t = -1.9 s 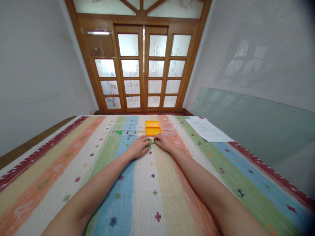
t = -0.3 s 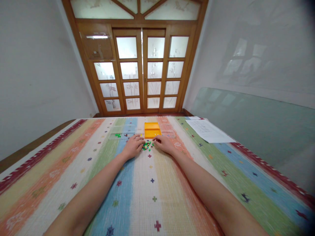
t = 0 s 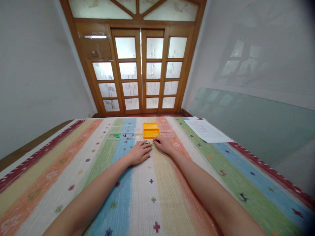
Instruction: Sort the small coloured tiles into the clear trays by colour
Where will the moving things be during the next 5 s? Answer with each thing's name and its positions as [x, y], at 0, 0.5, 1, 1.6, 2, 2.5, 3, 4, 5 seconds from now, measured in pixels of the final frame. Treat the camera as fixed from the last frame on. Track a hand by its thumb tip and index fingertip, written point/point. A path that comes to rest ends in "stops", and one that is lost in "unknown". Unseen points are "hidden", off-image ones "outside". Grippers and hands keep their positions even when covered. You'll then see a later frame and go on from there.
small green tile: hidden hidden hidden hidden hidden hidden [142, 143] [111, 134] hidden
left hand: [151, 156]/[154, 150] [145, 147]/[150, 144] [127, 137]/[129, 134] [148, 153]/[150, 152] [148, 152]/[150, 151] [148, 154]/[148, 155] [142, 145]/[145, 144] [111, 136]/[112, 131] [131, 146]/[132, 146]

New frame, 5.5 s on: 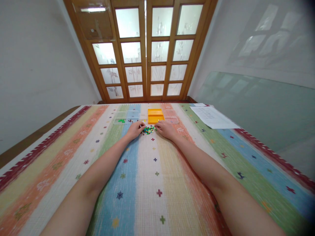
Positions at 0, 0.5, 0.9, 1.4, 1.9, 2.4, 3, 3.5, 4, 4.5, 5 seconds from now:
small pink tile: hidden hidden hidden [152, 126] [171, 118] hidden hidden hidden hidden hidden hidden
left hand: [145, 127]/[145, 128] [150, 129]/[149, 130] [150, 129]/[151, 128] [148, 128]/[148, 129] [138, 124]/[139, 125] [138, 129]/[140, 128] [142, 132]/[142, 131] [141, 131]/[142, 131] [141, 130]/[141, 129] stops
right hand: [156, 127]/[155, 128] [151, 129]/[152, 130] [151, 129]/[152, 129] [153, 128]/[153, 129] [172, 118]/[171, 118] [168, 120]/[166, 119] [165, 122]/[163, 121] [163, 123]/[162, 122] stops

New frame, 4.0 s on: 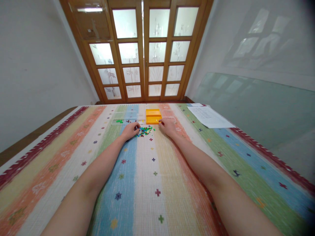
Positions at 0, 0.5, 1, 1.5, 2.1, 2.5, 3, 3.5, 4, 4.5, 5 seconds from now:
left hand: [139, 130]/[140, 129] [138, 129]/[139, 128] [138, 129]/[139, 128] [137, 128]/[141, 128] [139, 128]/[141, 128] [140, 128]/[141, 127] [140, 127]/[140, 127] [143, 128]/[144, 128] [148, 132]/[147, 134] [139, 127]/[139, 129] [140, 128]/[140, 130]
right hand: [161, 123]/[159, 122] [160, 124]/[158, 122] [160, 124]/[158, 123] [160, 124]/[158, 123] [160, 124]/[158, 123] [160, 124]/[158, 123] [160, 124]/[158, 124] [157, 125]/[156, 125] [153, 130]/[151, 130] [150, 136]/[149, 138] [164, 120]/[163, 120]

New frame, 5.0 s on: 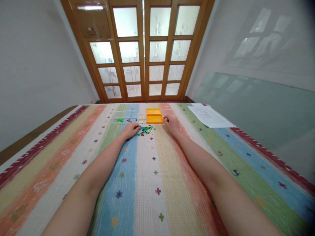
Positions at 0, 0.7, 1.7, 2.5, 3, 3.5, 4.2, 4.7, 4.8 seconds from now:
small dark red tile: hidden hidden [142, 129] [139, 124] [129, 120] hidden hidden hidden hidden
left hand: [140, 128]/[141, 129] [139, 129]/[141, 129] [141, 131]/[143, 131] [140, 126]/[140, 126] [129, 121]/[131, 120] [130, 122]/[132, 118] [134, 137]/[132, 136] [138, 131]/[138, 131] [138, 129]/[138, 129]
right hand: [165, 119]/[164, 119] [160, 124]/[158, 123] [158, 125]/[158, 126] stops

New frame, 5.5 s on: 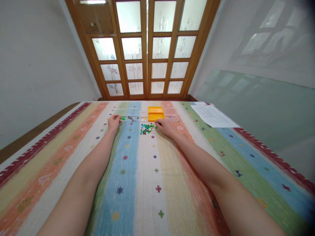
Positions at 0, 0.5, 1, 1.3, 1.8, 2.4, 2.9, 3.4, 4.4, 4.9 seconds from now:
small pink tile: hidden hidden [142, 134] [143, 133] [153, 122] [170, 115] hidden hidden hidden hidden
left hand: [120, 116]/[120, 116] [120, 117]/[120, 114] [137, 125]/[139, 125] [140, 127]/[141, 127] [141, 128]/[144, 126] [140, 128]/[144, 125] [140, 127]/[144, 125] [133, 121]/[137, 116] [135, 124]/[138, 121] [136, 124]/[138, 122]
right hand: [156, 123]/[155, 125] [143, 138]/[140, 135] [143, 137]/[143, 137] [144, 136]/[144, 137] [154, 123]/[152, 124] [171, 117]/[170, 113] [162, 120]/[161, 118] [162, 121]/[160, 119] [150, 131]/[146, 130] [151, 130]/[148, 131]

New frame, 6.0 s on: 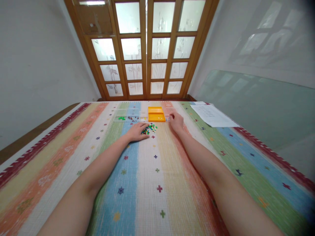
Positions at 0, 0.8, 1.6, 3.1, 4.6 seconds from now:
left hand: [149, 136]/[150, 125] [146, 132]/[150, 126] [150, 133]/[150, 124] [143, 130]/[147, 128] [148, 129]/[149, 129]
right hand: [172, 116]/[169, 116] [152, 129]/[149, 126] [152, 129]/[151, 125] [153, 129]/[153, 129] [156, 127]/[153, 127]

